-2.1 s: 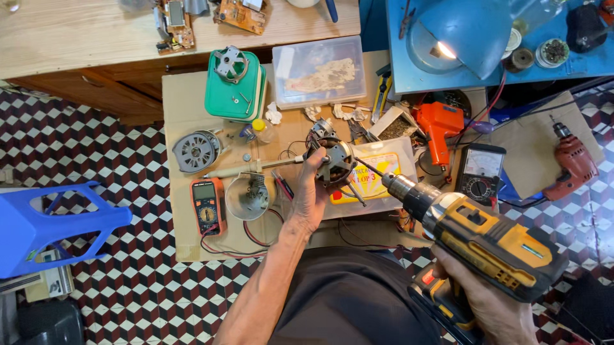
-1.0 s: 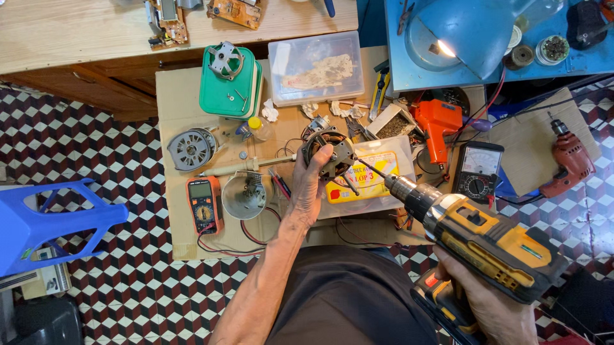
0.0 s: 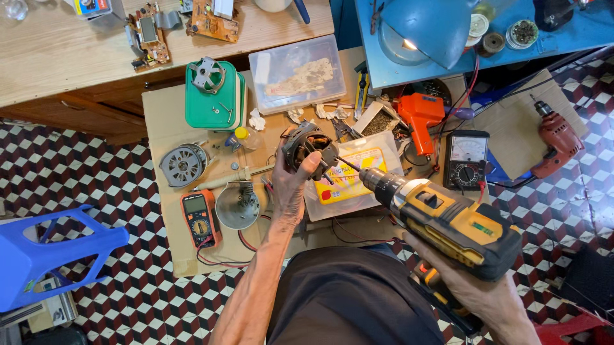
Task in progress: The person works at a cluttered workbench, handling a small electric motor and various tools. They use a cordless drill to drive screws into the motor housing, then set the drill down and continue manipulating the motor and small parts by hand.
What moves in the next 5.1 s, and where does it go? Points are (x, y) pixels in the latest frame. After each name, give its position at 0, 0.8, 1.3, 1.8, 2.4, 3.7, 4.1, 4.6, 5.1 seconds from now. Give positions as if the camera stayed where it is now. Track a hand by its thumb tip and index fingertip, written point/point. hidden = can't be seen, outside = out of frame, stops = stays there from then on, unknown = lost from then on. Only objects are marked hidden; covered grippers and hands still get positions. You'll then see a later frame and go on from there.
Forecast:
small electric motor: (309, 152) (303, 152) (303, 156) (300, 164) (325, 169) (314, 179) (322, 187) (323, 188) (329, 171)
yellow and black cordless drill: (439, 220) (429, 227) (441, 226) (520, 221) (440, 190) (434, 202) stops
long metal screw: (228, 113) (228, 113) (228, 113) (228, 113) (228, 113) (362, 161) (346, 155) (347, 158) (349, 194)
left hand: (316, 157)/(296, 128) (306, 155)/(291, 131) (303, 156)/(296, 138) (294, 161)/(297, 149) (321, 170)/(317, 155) (310, 177)/(309, 165) (320, 187)/(317, 170) (319, 187)/(317, 170) (319, 159)/(326, 157)
right hand: (432, 263)/(406, 237) (429, 259)/(394, 236) (419, 260)/(409, 237) (497, 224)/(502, 208) (433, 199)/(430, 197) (357, 173)/(357, 160) (339, 164)/(336, 152) (341, 164)/(338, 152) (340, 202)/(342, 192)

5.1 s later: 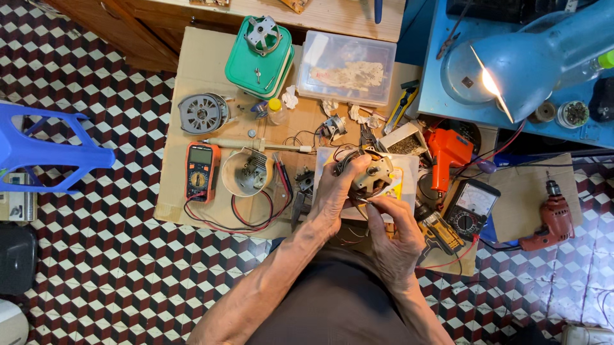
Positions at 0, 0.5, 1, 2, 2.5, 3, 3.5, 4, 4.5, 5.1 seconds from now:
small electric motor: (366, 173) (371, 173) (371, 174) (311, 174) (246, 181) (250, 184) (285, 166) (366, 187) (395, 195) (383, 186)
metal screw: (258, 74) (258, 74) (258, 74) (258, 74) (258, 74) (263, 81) (337, 150) (406, 198) (426, 208) hidden
left hand: (363, 159)/(365, 159) (367, 158)/(371, 162) (369, 162)/(370, 161) (290, 159)/(313, 161) (221, 173)/(252, 171) (227, 173)/(253, 171) (265, 151)/(289, 153) (366, 176)/(369, 170) (398, 184)/(404, 181) (384, 174)/(390, 171)
right hand: (369, 208)/(375, 199) (377, 206)/(383, 198) (372, 203)/(380, 198) (376, 203)/(378, 193) (268, 85)/(263, 80) (280, 91)/(275, 88) (337, 160)/(346, 139) (406, 206)/(420, 196) (429, 213)/(442, 207) (430, 231)/(452, 204)

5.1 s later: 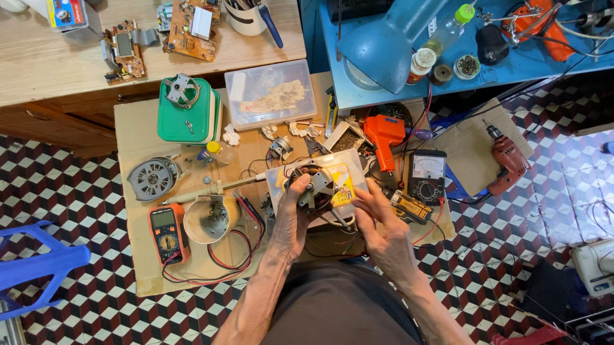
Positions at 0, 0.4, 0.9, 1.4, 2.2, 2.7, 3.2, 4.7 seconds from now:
small electric motor: (310, 190) (296, 183) (299, 170) (306, 166) stops
yellow and black cordless drill: (408, 205) (405, 202) (410, 204) (491, 267) (402, 236) (406, 238) (410, 241) (383, 217)
left hand: (303, 179)/(315, 174) (289, 179)/(296, 170) (296, 163)/(296, 154) (305, 161)/(308, 155) (305, 164)/(301, 155) (306, 162)/(295, 153) stops
right hand: (364, 214)/(373, 184) (393, 221)/(406, 223) (391, 222)/(395, 221) (452, 268)/(454, 248) (376, 257)/(384, 245) (381, 259)/(385, 252) (382, 259)/(386, 255) (369, 249)/(358, 234)

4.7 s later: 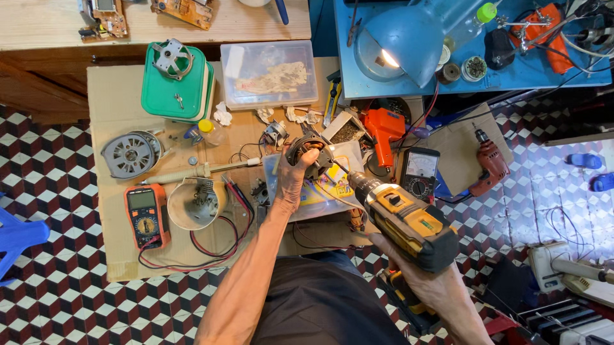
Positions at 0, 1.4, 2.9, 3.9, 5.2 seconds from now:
small electric motor: (310, 156) (309, 156) (309, 156) (307, 158) (321, 152)
yellow and black cordless drill: (406, 219) (404, 211) (402, 205) (381, 220) (420, 226)
left hand: (313, 154)/(304, 142) (313, 154)/(312, 146) (314, 154)/(315, 145) (313, 155)/(310, 146) (331, 149)/(299, 139)
right hand: (386, 251)/(376, 235) (383, 247)/(377, 223) (392, 236)/(388, 218) (373, 242)/(378, 179) (397, 255)/(399, 243)

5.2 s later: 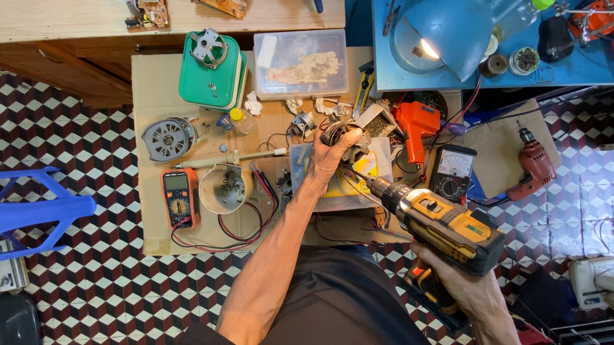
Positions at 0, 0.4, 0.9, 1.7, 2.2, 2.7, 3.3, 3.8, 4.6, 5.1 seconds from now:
small electric motor: (344, 142) (343, 142) (341, 142) (344, 142) (344, 141) (344, 139) (344, 140) (345, 141) (327, 144) (315, 185)
yellow and black cordless drill: (443, 223) (444, 225) (428, 218) (425, 212) (426, 209) (420, 205) (420, 204) (412, 205) (504, 246) (437, 209)
left hand: (354, 139)/(323, 128) (354, 138)/(334, 127) (353, 136)/(333, 127) (354, 134)/(339, 130) (355, 132)/(334, 127) (354, 130)/(334, 126) (353, 129)/(338, 126) (354, 130)/(343, 128) (323, 131)/(330, 131) (315, 178)/(313, 163)
right hand: (416, 251)/(420, 240) (418, 252)/(419, 242) (412, 253)/(406, 232) (411, 240)/(409, 222) (408, 238)/(407, 208) (407, 235)/(408, 202) (406, 234)/(407, 202) (405, 234)/(407, 188) (471, 261)/(471, 252) (422, 223)/(416, 212)

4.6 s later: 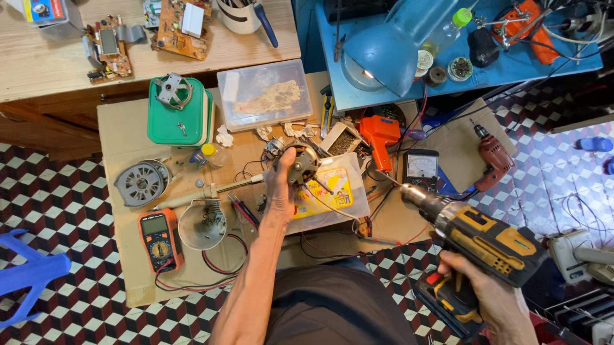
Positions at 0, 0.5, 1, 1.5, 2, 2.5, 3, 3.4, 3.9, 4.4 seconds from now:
small electric motor: (298, 164) (290, 206) (259, 240) (184, 280) (153, 280) (150, 274) (216, 223) (311, 179) (329, 175) (329, 173)
yellow and black cordless drill: (477, 236) (416, 210) (396, 201) (403, 199) stops
orange soldering gun: (379, 136) (379, 136) (379, 136) (379, 136) (379, 136) (379, 136) (379, 136) (379, 136) (382, 126) (400, 149)
left hand: (291, 153)/(300, 151) (288, 199)/(286, 184) (246, 232)/(251, 222) (164, 273)/(176, 265) (140, 270)/(149, 270) (143, 263)/(153, 261) (219, 218)/(217, 208) (333, 191)/(301, 158) (352, 180)/(311, 158) (354, 178)/(313, 156)
right hand: (449, 255)/(448, 247) (403, 225)/(396, 215) (385, 219)/(387, 222) (380, 200)/(394, 200) (214, 233)/(217, 223) (198, 229)/(202, 223) (283, 219)/(289, 212) (401, 213)/(405, 211) (374, 145)/(382, 148) (405, 154)/(399, 164)

